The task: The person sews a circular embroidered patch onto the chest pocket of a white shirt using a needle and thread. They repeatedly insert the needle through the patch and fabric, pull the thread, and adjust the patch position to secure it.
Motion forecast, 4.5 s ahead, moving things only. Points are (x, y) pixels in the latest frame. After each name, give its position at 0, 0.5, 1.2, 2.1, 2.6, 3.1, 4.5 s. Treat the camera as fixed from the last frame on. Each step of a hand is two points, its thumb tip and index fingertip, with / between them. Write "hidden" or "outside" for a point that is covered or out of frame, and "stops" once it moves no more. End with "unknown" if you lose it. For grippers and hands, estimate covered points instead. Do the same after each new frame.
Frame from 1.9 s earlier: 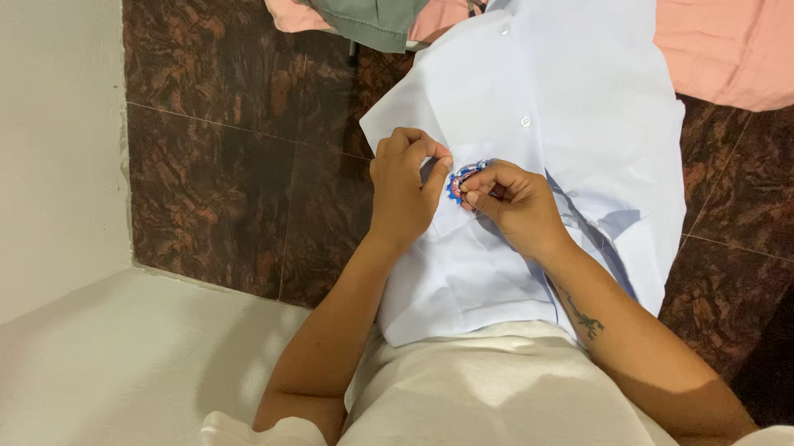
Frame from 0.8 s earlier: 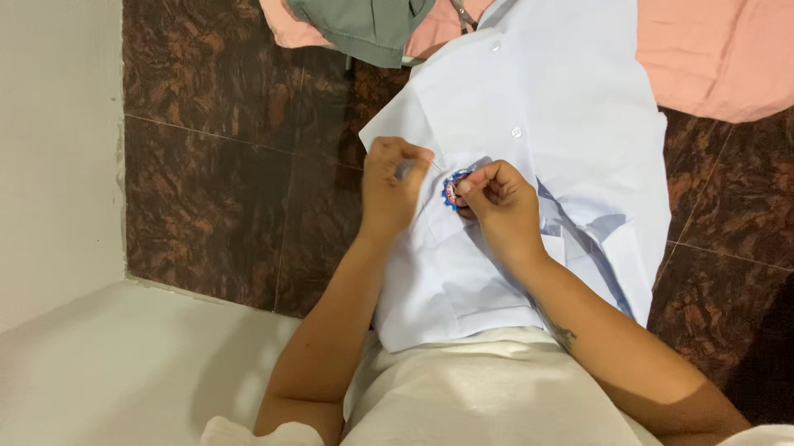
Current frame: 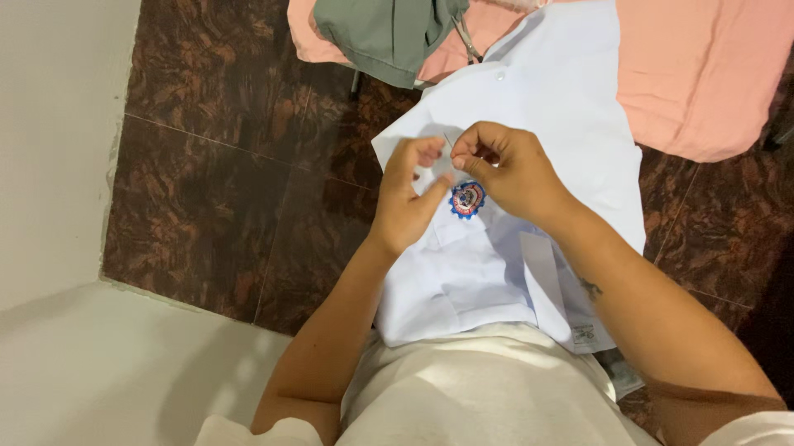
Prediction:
sewing needle with white thread: (448, 146) (451, 103) (455, 38) outside outside (622, 81) (457, 198)
left hand: (454, 179)/(442, 154) (450, 188)/(450, 185) (453, 202)/(461, 184) (453, 204)/(458, 183) (448, 208)/(456, 188) (445, 182)/(439, 185) (445, 174)/(438, 179)
right hand: (455, 159)/(459, 162) (458, 128)/(460, 123) (461, 54)/(470, 43) outside outside (643, 55)/(651, 44) (467, 209)/(459, 201)

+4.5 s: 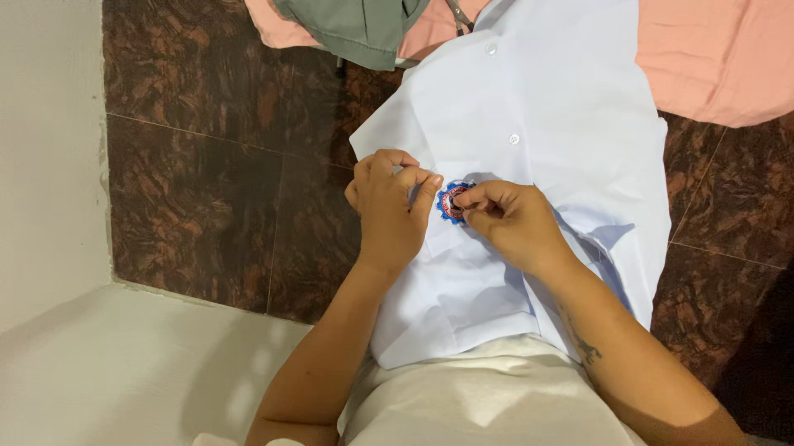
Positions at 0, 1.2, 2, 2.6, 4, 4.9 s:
sewing needle with white thread: (455, 202) (457, 203) (458, 202) (456, 200) (447, 186) (435, 172)
left hand: (439, 181)/(432, 185) (444, 181)/(442, 182) (442, 182)/(442, 182) (441, 180)/(441, 183) (434, 170)/(432, 172) (427, 166)/(425, 167)
right hand: (467, 214)/(458, 205) (465, 212)/(457, 205) (469, 212)/(459, 205) (469, 210)/(461, 203) (464, 195)/(463, 191) (455, 181)/(462, 183)

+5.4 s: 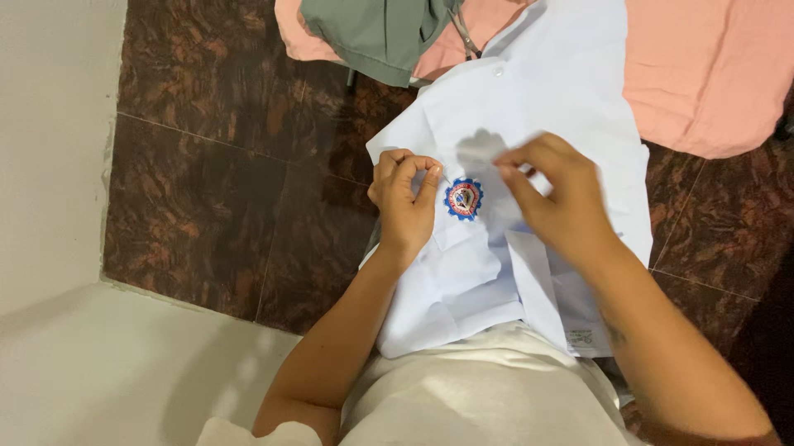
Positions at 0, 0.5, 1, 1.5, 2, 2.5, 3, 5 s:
sewing needle with white thread: (443, 173) (442, 173) (430, 151) (419, 130) (414, 99) (428, 47) (440, 15) hidden
left hand: (440, 170)/(436, 172) (452, 190)/(426, 155) (455, 202)/(454, 179) (456, 201)/(461, 185) (455, 203)/(463, 182) (455, 205)/(463, 184) (454, 204)/(462, 183) (460, 188)/(456, 184)
right hand: (502, 180)/(495, 168) (451, 174)/(455, 174) (444, 156)/(448, 161) (434, 136)/(441, 140) (423, 102)/(428, 105) (435, 48)/(441, 54) (449, 15)/(454, 35) outside

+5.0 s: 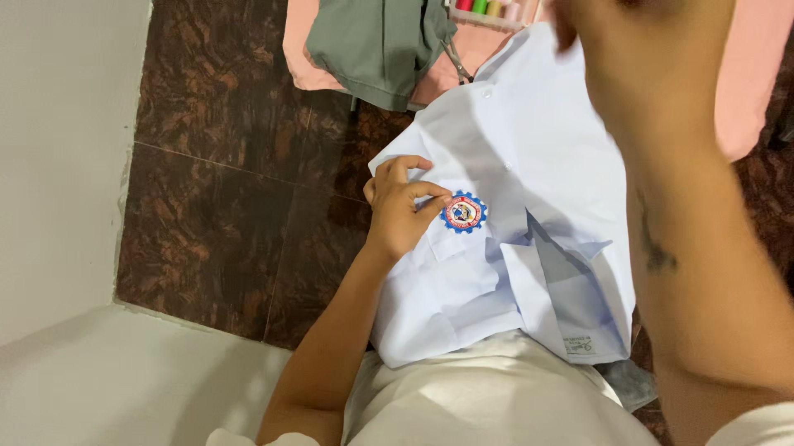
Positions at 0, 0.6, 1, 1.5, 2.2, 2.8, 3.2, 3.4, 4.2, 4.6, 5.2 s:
left hand: (450, 202)/(446, 199) (444, 188)/(436, 194) (445, 188)/(436, 194) (444, 197)/(438, 201) (449, 187)/(444, 189) (447, 189)/(442, 191) (448, 188)/(443, 191) (449, 190)/(444, 193) (444, 192)/(442, 193) (458, 209)/(452, 194) (452, 184)/(443, 185)
right hand: outside (459, 215)/(453, 211) stops

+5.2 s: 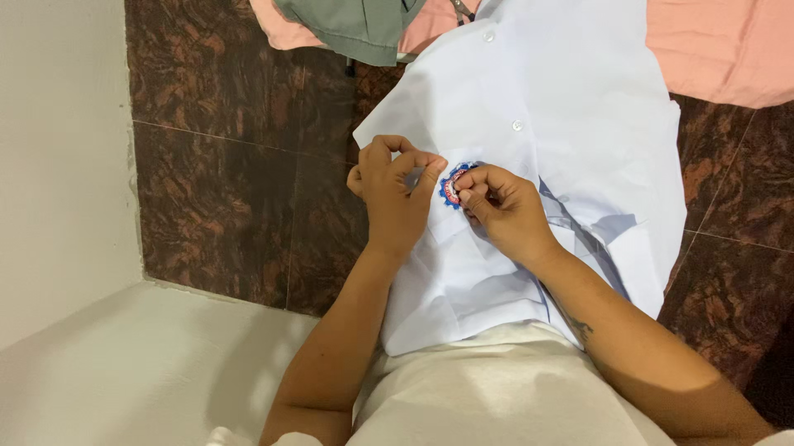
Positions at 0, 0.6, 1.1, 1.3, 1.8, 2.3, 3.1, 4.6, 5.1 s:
sewing needle with white thread: (454, 187) (455, 187) (452, 182) (449, 177) (444, 172) (439, 165) (436, 128) outside hidden
white button-up shirt with round patch: (519, 166) (517, 165) (518, 166) (516, 167) (511, 168) (503, 173) (511, 178) stops
left hand: (445, 162)/(436, 162) (445, 164)/(437, 165) (448, 169)/(440, 170) (449, 175)/(442, 174) (447, 174)/(440, 175) (444, 186)/(441, 172) (446, 191)/(445, 173) stops
right hand: (463, 192)/(457, 190) (462, 190)/(457, 189) (459, 186)/(457, 187) (452, 178)/(459, 178) (448, 183)/(451, 173) (444, 167)/(450, 165) (439, 129)/(442, 137) outside/(443, 44) outside/(461, 17)

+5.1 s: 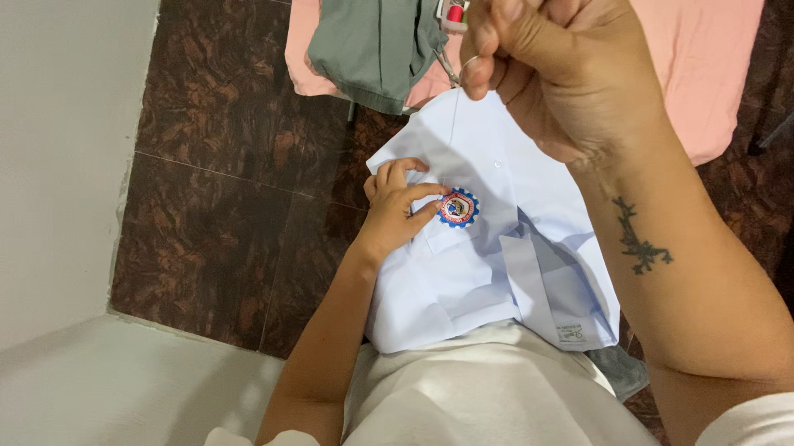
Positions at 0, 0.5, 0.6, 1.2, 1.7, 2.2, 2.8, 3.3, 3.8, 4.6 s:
left hand: (439, 210)/(445, 195) (443, 198)/(439, 198) (444, 200)/(439, 200) (441, 203)/(434, 204) (443, 203)/(437, 201) (443, 192)/(434, 195) stops
right hand: outside/(512, 37) (558, 2)/(556, 21) (595, 2)/(595, 22) (679, 10)/(679, 54) (746, 10)/(723, 33) (454, 212)/(454, 215) stops

